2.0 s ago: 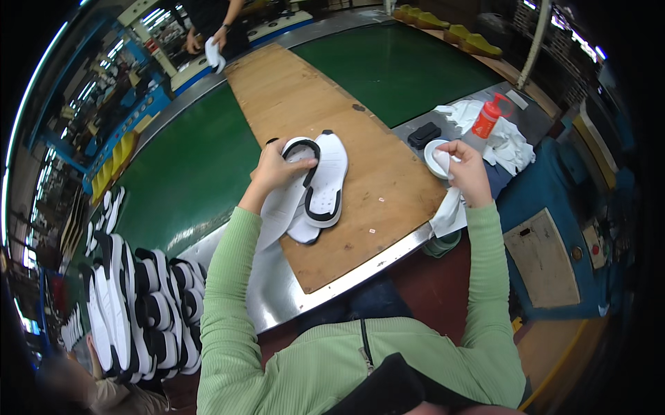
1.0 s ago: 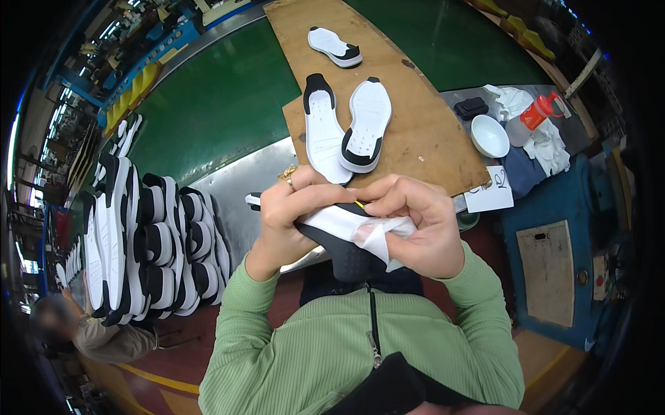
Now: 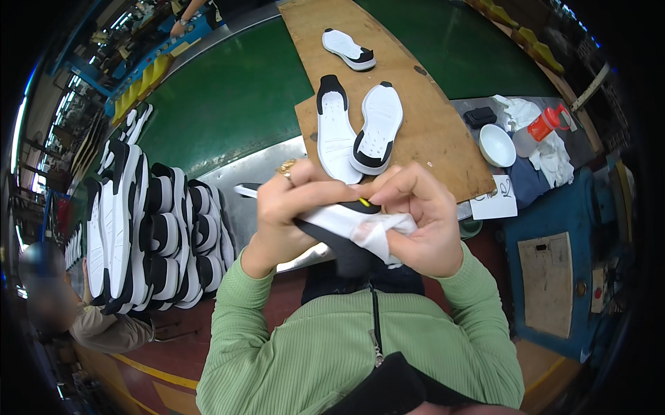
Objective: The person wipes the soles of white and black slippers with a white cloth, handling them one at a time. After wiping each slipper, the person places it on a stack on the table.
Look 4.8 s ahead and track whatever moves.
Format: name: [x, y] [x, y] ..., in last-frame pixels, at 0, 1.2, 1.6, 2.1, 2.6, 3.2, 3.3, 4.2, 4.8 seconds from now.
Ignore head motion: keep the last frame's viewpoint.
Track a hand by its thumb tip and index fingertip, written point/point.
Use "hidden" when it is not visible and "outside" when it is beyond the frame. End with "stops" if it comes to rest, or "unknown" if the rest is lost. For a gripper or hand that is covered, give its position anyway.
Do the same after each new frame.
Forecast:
white wiping cloth: [382, 231] [383, 223] [378, 241] [399, 238] [383, 222] [358, 215] [357, 216] [396, 224] [366, 217]
white and black slipper sole: [330, 225] [324, 213] [324, 208] [316, 207] [308, 201] [298, 199] [296, 199] [312, 206] [310, 204]
left hand: [351, 215]/[349, 191] [345, 206]/[325, 173] [336, 196]/[324, 158] [371, 231]/[380, 209] [358, 226]/[350, 186] [358, 225]/[337, 170] stops
right hand: [363, 233]/[376, 203] [360, 220]/[373, 207] [358, 239]/[376, 225] [387, 238]/[397, 217] [376, 227]/[373, 218] [358, 219]/[357, 204] [357, 218]/[357, 202] [377, 219]/[370, 215] [366, 213]/[368, 208]

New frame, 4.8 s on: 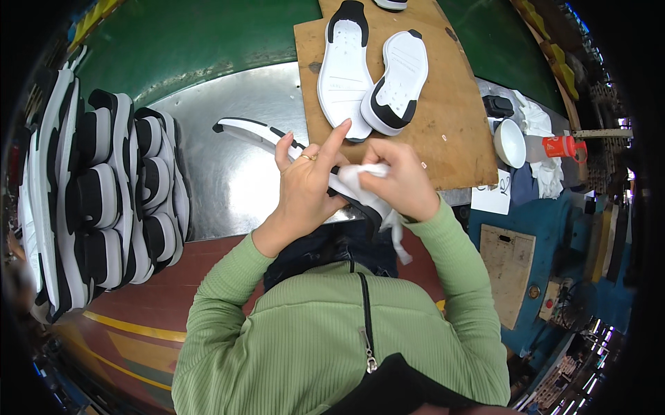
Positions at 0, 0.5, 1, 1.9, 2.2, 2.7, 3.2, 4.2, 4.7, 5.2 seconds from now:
white wiping cloth: [368, 183] [381, 192] [381, 186] [391, 197] [393, 196] [394, 199] [395, 202] [398, 205] [396, 210] [421, 219]
white and black slipper sole: [301, 156] [299, 155] [298, 155] [301, 158] [306, 159] [315, 166] [317, 169] [319, 176] [317, 177] [330, 205]
left hand: [355, 187]/[347, 121] [352, 187]/[342, 119] [350, 189]/[347, 124] [346, 188]/[358, 134] [354, 187]/[363, 162] [352, 188]/[356, 166] [349, 188]/[355, 165] [348, 188]/[355, 170] [348, 186]/[353, 170] [350, 211]/[344, 177]
right hand: [369, 179]/[372, 172] [373, 184]/[376, 172] [375, 185]/[378, 180] [387, 194]/[375, 175] [395, 194]/[387, 178] [391, 194]/[391, 185] [390, 197]/[394, 193] [388, 199]/[378, 185] [392, 207]/[381, 186] [411, 210]/[396, 197]

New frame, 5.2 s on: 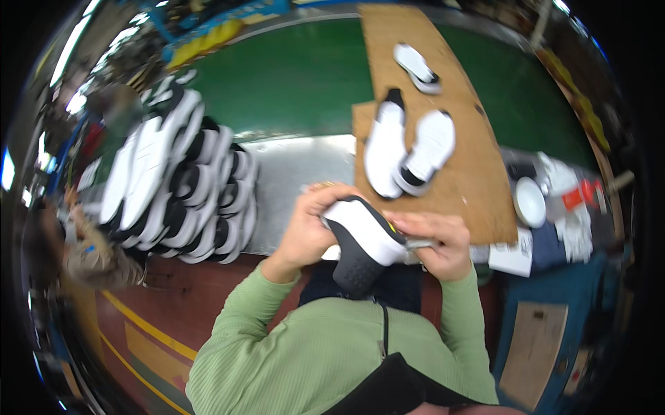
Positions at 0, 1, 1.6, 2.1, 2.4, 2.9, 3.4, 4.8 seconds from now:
white wiping cloth: [418, 244] [450, 238] [423, 207] [455, 218] [466, 230] [532, 208] [537, 199] [424, 262]
white and black slipper sole: [359, 239] [137, 150] [134, 158] stops
white and black slipper sole: [427, 150] [427, 150] [427, 150] [427, 150] [427, 150] [429, 149] [340, 174] [377, 236]
left hand: [363, 227]/[362, 205] [95, 153]/[92, 166] [399, 248]/[391, 195] [417, 236]/[427, 234] [452, 239]/[458, 231] [419, 186]/[397, 150] [316, 129]/[319, 114] [391, 231]/[396, 212]
right hand: [413, 240]/[395, 221] [462, 202]/[453, 199] [428, 203]/[429, 195] [475, 215]/[475, 197] [496, 210]/[492, 200] [531, 211]/[537, 208] [532, 198]/[537, 197] [396, 255]/[414, 248]

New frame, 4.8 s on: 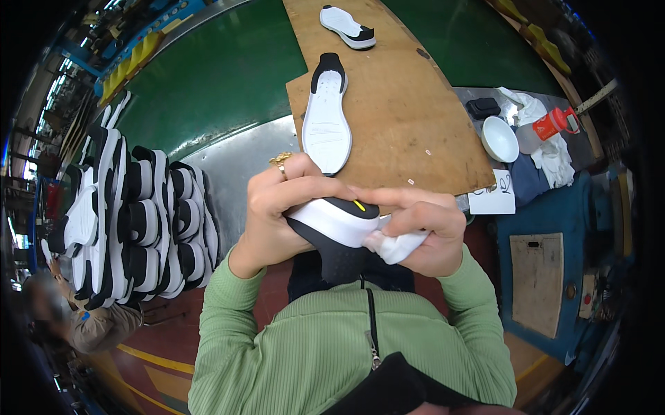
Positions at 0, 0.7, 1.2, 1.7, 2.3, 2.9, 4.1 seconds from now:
white wiping cloth: [396, 244] [393, 247] [342, 258] [375, 240] [386, 220] [340, 193] [381, 199]
white and black slipper sole: [335, 228] [330, 229] [257, 212] [296, 210] [305, 181] [286, 171] [305, 182]
left hand: [350, 216]/[349, 194] [349, 223]/[350, 191] [252, 181]/[266, 148] [308, 190]/[305, 152] [354, 203]/[361, 172] [343, 189]/[332, 140] [351, 198]/[335, 146]
right hand: [363, 245]/[381, 232] [357, 248]/[378, 234] [308, 253]/[329, 239] [331, 237]/[364, 222] [371, 216]/[380, 209] [335, 196]/[335, 186] [367, 193]/[369, 194]

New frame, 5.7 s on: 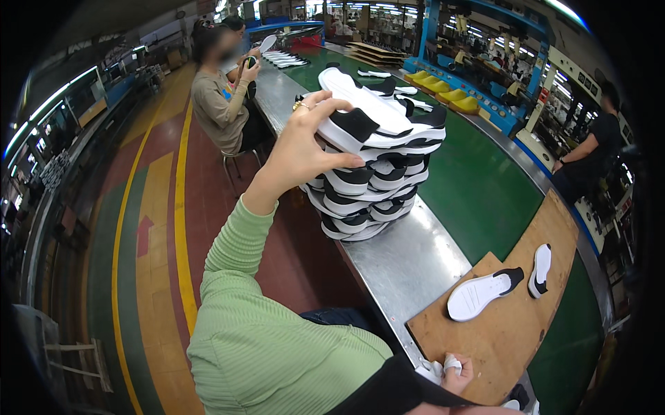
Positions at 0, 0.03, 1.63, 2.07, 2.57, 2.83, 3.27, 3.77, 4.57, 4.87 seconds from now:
white wiping cloth: [442, 367] [441, 367] outside outside [478, 379] [471, 366] [473, 371] [472, 370] [466, 373] [467, 365]
white and black slipper sole: [348, 106] [346, 106] [365, 111] stops
white and black slipper sole: [483, 294] [483, 294] [474, 290] [507, 300] [473, 332] [465, 330] stops
left hand: [354, 154]/[339, 103] [355, 152]/[335, 102] [495, 289]/[497, 259] [524, 291]/[536, 277] [478, 332]/[499, 324] [467, 337]/[492, 329] [471, 339]/[496, 326] [469, 341]/[492, 330] stops
right hand: [449, 359]/[452, 361] [449, 359]/[452, 361] outside outside [486, 361]/[500, 346] [473, 352]/[483, 347] [471, 352]/[484, 351] [466, 354]/[480, 358] [460, 355]/[474, 358] [463, 348]/[476, 355]

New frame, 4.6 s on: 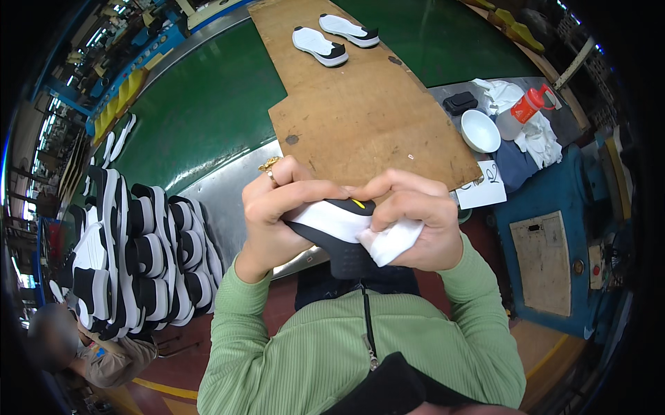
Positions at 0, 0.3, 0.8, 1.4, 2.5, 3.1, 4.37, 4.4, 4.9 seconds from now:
white wiping cloth: [391, 241] [379, 237] [364, 247] [404, 200] [352, 185] [369, 198] [402, 206] [401, 206] [386, 195]
white and black slipper sole: [332, 228] [328, 223] [294, 201] [341, 191] [300, 167] [302, 168] [330, 181] [330, 180] [60, 152]
left hand: [346, 217]/[341, 187] [346, 210]/[344, 186] [292, 177]/[291, 155] [343, 179]/[342, 147] [359, 193]/[322, 129] [357, 197]/[326, 130] [349, 192]/[344, 143] [346, 193]/[343, 145] unknown
right hand: [360, 244]/[373, 226] [353, 237]/[369, 222] [330, 241]/[351, 227] [374, 191]/[389, 168] [349, 191]/[345, 178] [359, 200]/[360, 188] [386, 204]/[377, 176] [385, 202]/[377, 176] [376, 173]/[371, 161]

